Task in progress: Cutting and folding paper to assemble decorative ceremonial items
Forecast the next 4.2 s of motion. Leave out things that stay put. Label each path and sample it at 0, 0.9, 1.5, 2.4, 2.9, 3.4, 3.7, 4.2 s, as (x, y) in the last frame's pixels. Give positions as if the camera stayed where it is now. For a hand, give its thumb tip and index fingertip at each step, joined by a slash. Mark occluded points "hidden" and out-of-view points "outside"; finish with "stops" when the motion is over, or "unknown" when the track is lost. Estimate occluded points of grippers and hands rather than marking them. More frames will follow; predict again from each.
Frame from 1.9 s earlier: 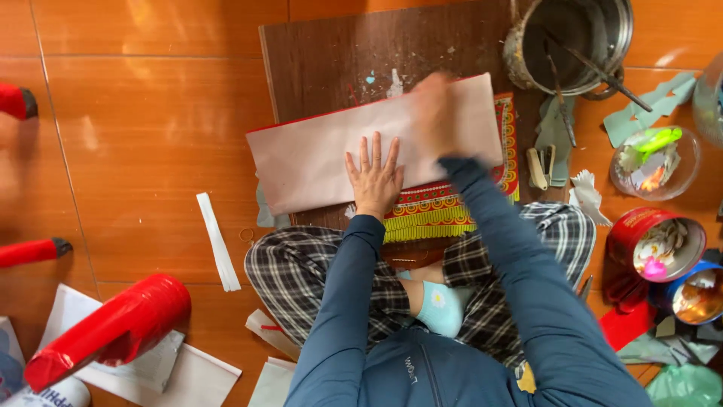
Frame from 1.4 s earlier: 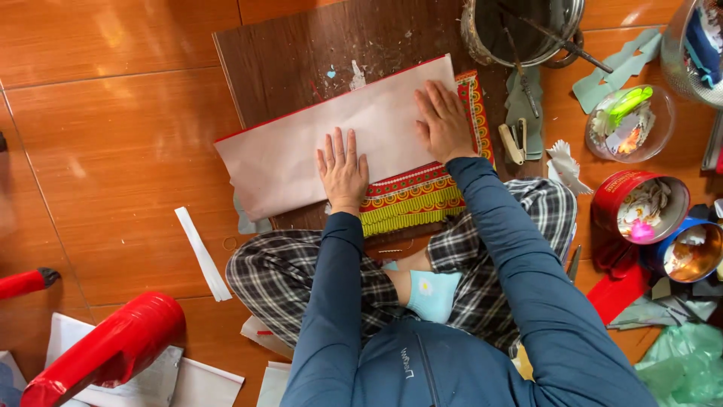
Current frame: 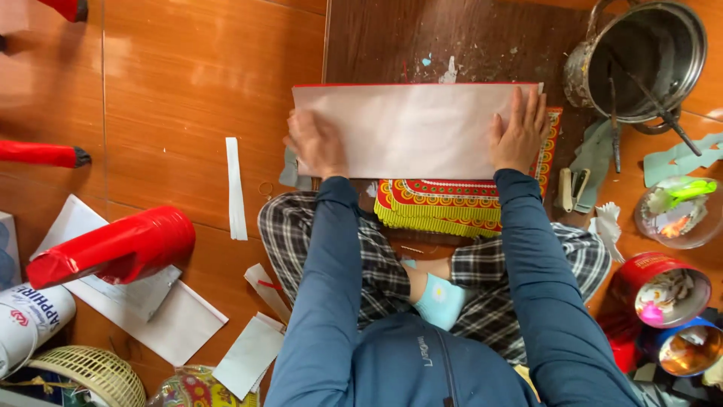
white paper sheet with red inner side: (416, 130) (421, 163) (413, 163) (413, 151) (414, 153) (410, 156) stops
left hand: (330, 122)/(311, 108) (375, 195)/(402, 173) (307, 157)/(295, 173) (308, 131)/(304, 141) (305, 134)/(298, 139) (401, 165)/(398, 134) (408, 166)/(403, 132) (403, 163)/(401, 132)
right hand: (493, 118)/(515, 89) (439, 192)/(426, 179) (522, 173)/(522, 177) (522, 144)/(529, 151) (520, 147)/(528, 154) (518, 150)/(530, 152) stops

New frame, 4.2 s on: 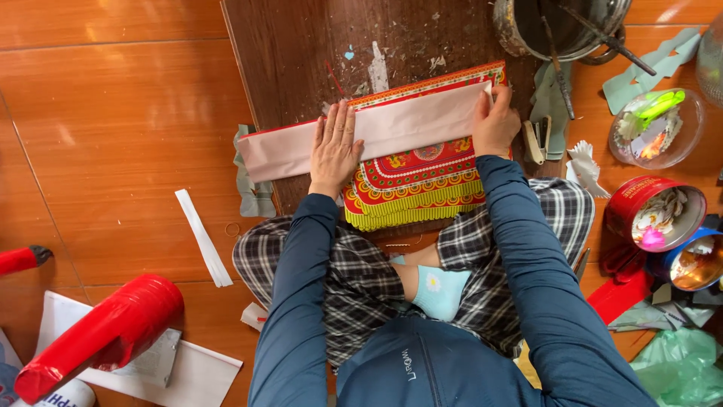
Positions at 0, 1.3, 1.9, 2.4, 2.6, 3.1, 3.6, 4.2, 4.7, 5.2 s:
white paper sheet with red inner side: (368, 130) (371, 129) (373, 130) (370, 124) (369, 121) (382, 139) (373, 160) (386, 156) (394, 171) (410, 209)
left hand: (364, 139)/(352, 107) (315, 124)/(310, 120) (318, 122)/(312, 121) (321, 121)/(327, 97) (339, 136)/(325, 103) (298, 175)/(278, 131) (276, 198)/(267, 149) (353, 149)/(345, 140) (359, 160)/(351, 154) (360, 274)/(363, 275)
right hand: (481, 92)/(491, 90) (341, 146)/(348, 111) (342, 148)/(345, 112) (340, 141)/(341, 105) (348, 135)/(346, 102) (456, 124)/(481, 88) (464, 142)/(489, 111) (436, 154)/(464, 119) (473, 141)/(509, 124) (431, 190)/(436, 169)

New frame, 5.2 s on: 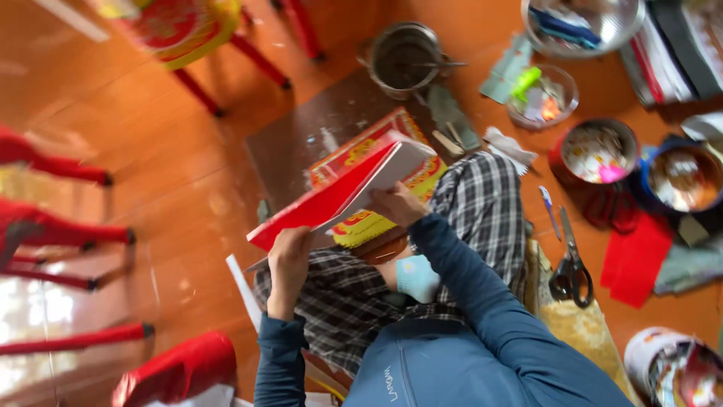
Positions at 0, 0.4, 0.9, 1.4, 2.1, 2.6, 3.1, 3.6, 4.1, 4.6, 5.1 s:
white paper sheet with red inner side: (345, 194) (316, 242) (336, 294) (361, 289) (363, 293) (364, 289) (365, 302) (371, 303) (376, 305) (373, 307) (380, 306)
red-handled scissors: (610, 209) (610, 209) (610, 209) (610, 209) (635, 207) (502, 289) (468, 284) (476, 284) (471, 285) (475, 289) (470, 283)
left hand: (310, 232)/(310, 230) (294, 259)/(292, 242) (353, 243)/(355, 234) (370, 233)/(375, 226) (372, 248)/(374, 255) (387, 229)/(389, 232) (403, 237)/(405, 241) (406, 242)/(409, 245) (415, 246)/(418, 250) (423, 250)/(425, 252) (431, 253)/(435, 256)
right hand: (373, 192)/(370, 177) (353, 217)/(349, 215) (372, 260)/(374, 259) (600, 249)/(596, 250) (617, 217)/(650, 204) (491, 303)/(486, 285) (456, 305)/(452, 275) (465, 293)/(461, 284) (466, 296)/(466, 291) (465, 299)/(465, 297) (460, 292)/(459, 287)

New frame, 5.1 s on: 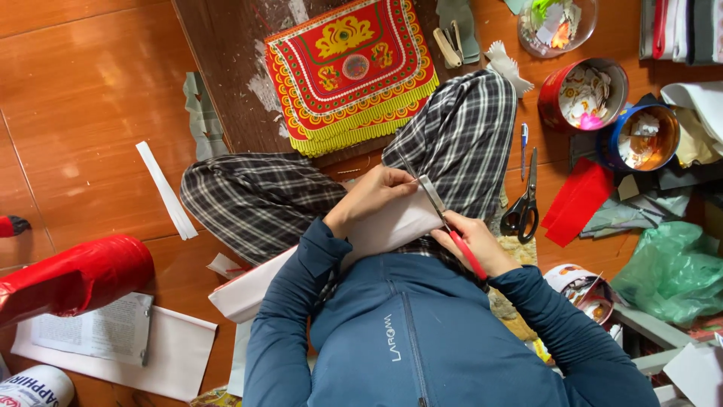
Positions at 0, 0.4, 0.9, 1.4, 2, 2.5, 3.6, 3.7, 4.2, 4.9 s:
white paper sheet with red inner side: (348, 241) (347, 240) (349, 238) (341, 242) (325, 220) (307, 187) (301, 37) (297, 48) (339, 181) (371, 188)
red-handled scissors: (451, 231) (446, 229) (443, 223) (478, 152) stops
narrow white paper trimming: hidden (438, 198) (437, 191) (523, 117) outside outside hidden hidden hidden hidden
left hand: (416, 191)/(418, 194) (418, 192)/(419, 197) (417, 191)/(420, 197) (373, 216)/(379, 210) (327, 191)/(337, 178) (301, 119)/(306, 112) (297, 133)/(301, 124) (296, 135)/(298, 123) (297, 131)/(302, 114) (301, 131)/(315, 100)
right hand: (435, 237)/(435, 230) (438, 240)/(437, 235) (438, 236)/(437, 229) (464, 179)/(477, 153) outside (339, 211)/(330, 200) (348, 115)/(341, 114) (348, 119)/(340, 115) (355, 111)/(339, 104) (349, 98)/(340, 104)

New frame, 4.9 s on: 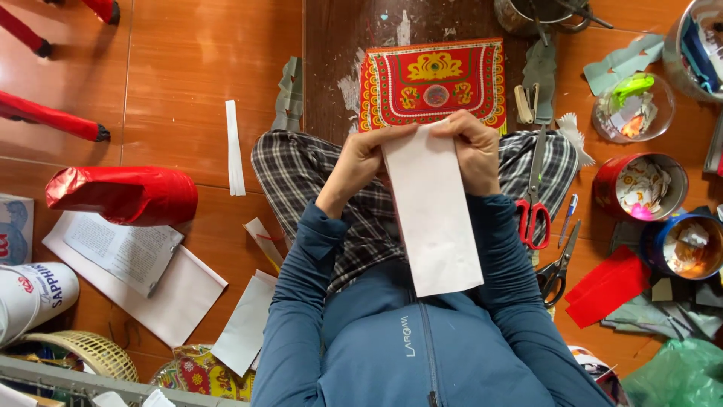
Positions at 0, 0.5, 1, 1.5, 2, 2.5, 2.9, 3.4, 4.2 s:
white paper sheet with red inner side: (433, 210) (387, 132) (408, 143) (400, 176) (397, 185) (419, 188) (449, 184) (468, 197) (477, 181)
left hand: (389, 144)/(413, 122) (320, 124)/(332, 116) (362, 165)/(366, 146) (420, 165)/(420, 165) (416, 160)/(417, 163) (405, 187)/(393, 186) (389, 209)/(380, 201) (391, 246)/(393, 216) (390, 181)/(393, 165)
right hand: (440, 129)/(432, 132) (435, 169)/(437, 147) (449, 148)/(452, 144) (434, 163)/(438, 158) (423, 162)/(430, 147) (458, 148)/(454, 155) (524, 138)/(517, 152) (544, 164)/(549, 163) (575, 144)/(563, 159)

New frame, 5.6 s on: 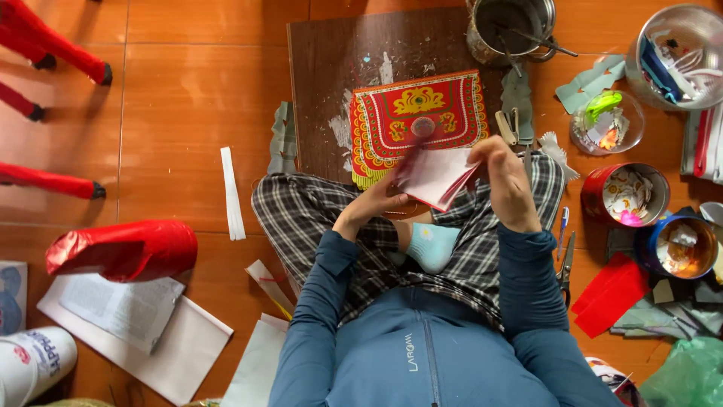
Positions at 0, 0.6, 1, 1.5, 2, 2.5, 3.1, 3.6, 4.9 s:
white paper sheet with red inner side: (435, 175) (396, 140) (398, 142) (386, 134) (401, 143) (405, 152) (408, 154) (348, 155) (412, 252)
red-handled scissors: (528, 167) (535, 237) (549, 220) (419, 200) (410, 178) (411, 173) (413, 166) (406, 176) (397, 191)
left hand: (414, 199)/(404, 168) (386, 147)/(381, 142) (389, 147)/(384, 146) (379, 138)/(375, 143) (389, 148)/(384, 151) (395, 152)/(389, 156) (401, 154)/(394, 162) (395, 155)/(383, 155) (383, 231)/(389, 224)
right hand: (509, 149)/(469, 156) (537, 251)/(551, 216) (539, 233)/(552, 215) (416, 203)/(415, 201) (399, 188)/(400, 187) (398, 184)/(399, 183) (402, 181)/(402, 184) (403, 185)/(405, 179) (428, 218)/(419, 213)

